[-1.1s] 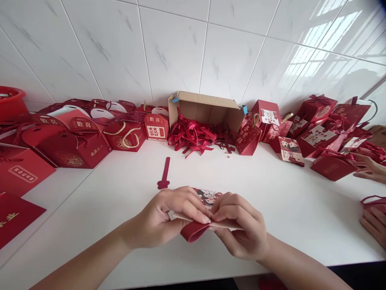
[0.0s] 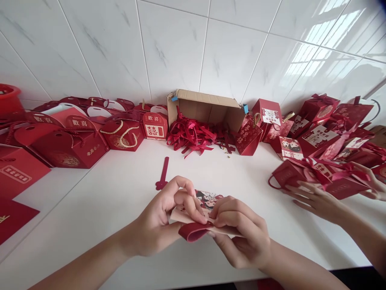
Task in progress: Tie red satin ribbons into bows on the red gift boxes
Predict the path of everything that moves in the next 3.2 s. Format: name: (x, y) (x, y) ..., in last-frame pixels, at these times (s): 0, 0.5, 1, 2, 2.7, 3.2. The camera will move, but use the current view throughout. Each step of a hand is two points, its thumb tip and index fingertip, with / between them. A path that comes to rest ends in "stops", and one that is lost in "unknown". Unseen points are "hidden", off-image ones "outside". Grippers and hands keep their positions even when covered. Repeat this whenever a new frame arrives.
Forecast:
red gift box with cartoon couple picture: (201, 213) (204, 212) (207, 209) (229, 156) (302, 161) (354, 165)
left hand: (197, 228)/(191, 200) (198, 226)/(191, 205) (198, 216)/(196, 199) (196, 197)/(193, 171) (194, 202)/(196, 176) (194, 200)/(198, 178)
right hand: (215, 229)/(214, 229) (212, 230)/(213, 222) (213, 221)/(214, 217) (229, 172)/(235, 154) unknown

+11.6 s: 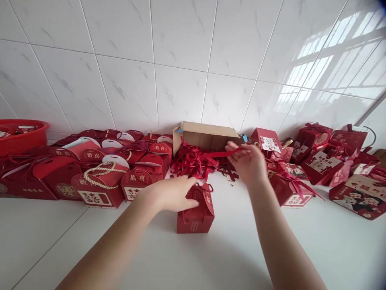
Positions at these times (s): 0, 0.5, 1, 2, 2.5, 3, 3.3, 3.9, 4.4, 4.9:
small red gift box with red cord handles: (195, 210) (199, 218) (200, 220) (197, 226) stops
red satin ribbon: (222, 154) (232, 183) (249, 229) (246, 222) (254, 227) (251, 228) (249, 230) (248, 235) (239, 242) (229, 178)
left hand: (198, 202)/(196, 187) (198, 193)/(202, 199) (197, 221)/(197, 209) (205, 224)/(205, 206) (203, 219)/(203, 205) unknown

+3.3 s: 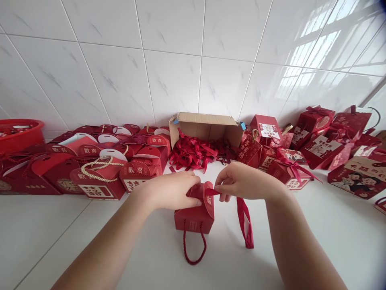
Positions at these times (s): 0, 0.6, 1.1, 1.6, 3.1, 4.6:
small red gift box with red cord handles: (195, 210) (194, 210) (194, 209) (194, 209) (198, 204) (199, 203)
red satin ribbon: (244, 213) (243, 217) (233, 224) (220, 163) (222, 200) (223, 197)
left hand: (200, 201)/(196, 195) (197, 195)/(193, 200) (195, 175)/(191, 183) (189, 200)/(176, 200) (181, 179)/(183, 179) (180, 170)/(184, 163)
right hand: (217, 190)/(219, 200) (213, 195)/(216, 201) (205, 185)/(200, 184) (231, 151)/(233, 159) (197, 174)/(201, 179) (222, 200)/(218, 186)

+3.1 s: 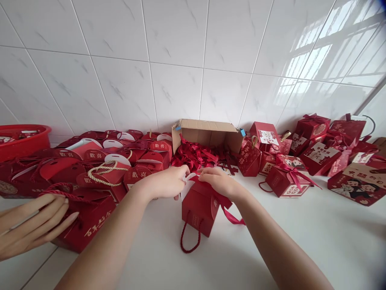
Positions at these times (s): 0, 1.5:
left hand: (185, 183)/(186, 183) (183, 175)/(188, 168)
right hand: (200, 179)/(203, 184) (224, 205)/(220, 191)

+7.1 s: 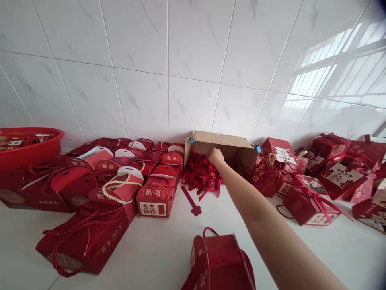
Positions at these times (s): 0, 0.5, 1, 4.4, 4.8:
red satin ribbon: (223, 259) (223, 259) (223, 259) (223, 259) (224, 252)
bunch of red satin ribbons: (202, 173) (203, 174) (213, 166) (211, 180) (211, 180)
right hand: (204, 157)/(207, 155) (200, 159)/(201, 157) (230, 137)/(223, 136) outside (265, 288)/(244, 270)

